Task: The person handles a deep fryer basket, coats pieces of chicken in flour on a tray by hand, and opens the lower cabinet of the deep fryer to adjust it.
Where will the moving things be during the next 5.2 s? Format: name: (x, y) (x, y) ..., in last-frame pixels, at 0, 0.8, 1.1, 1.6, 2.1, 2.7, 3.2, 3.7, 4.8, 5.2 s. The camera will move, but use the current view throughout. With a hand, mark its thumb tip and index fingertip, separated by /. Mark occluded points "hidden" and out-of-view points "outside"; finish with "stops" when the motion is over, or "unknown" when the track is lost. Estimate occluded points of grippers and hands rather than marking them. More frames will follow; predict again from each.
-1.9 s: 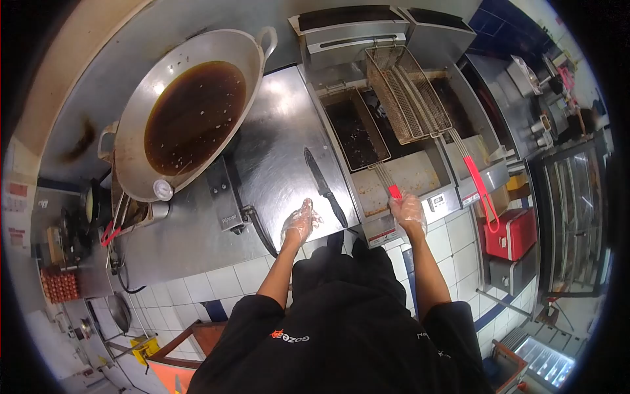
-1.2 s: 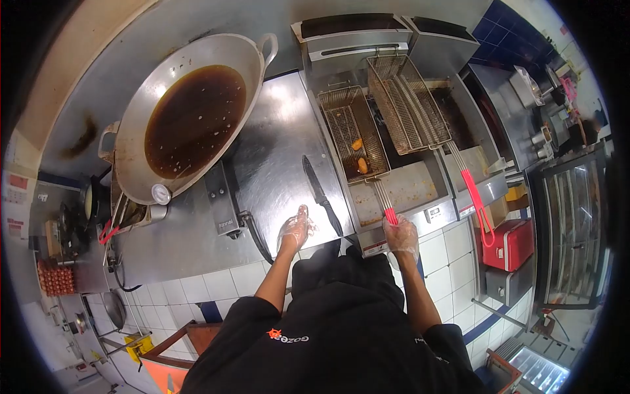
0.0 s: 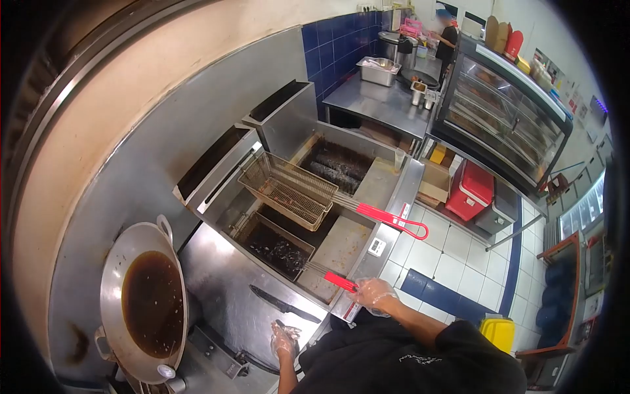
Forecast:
right hand: (350, 294)/(361, 288) (357, 296)/(366, 293) (355, 296)/(366, 292) (357, 297)/(367, 296) stops

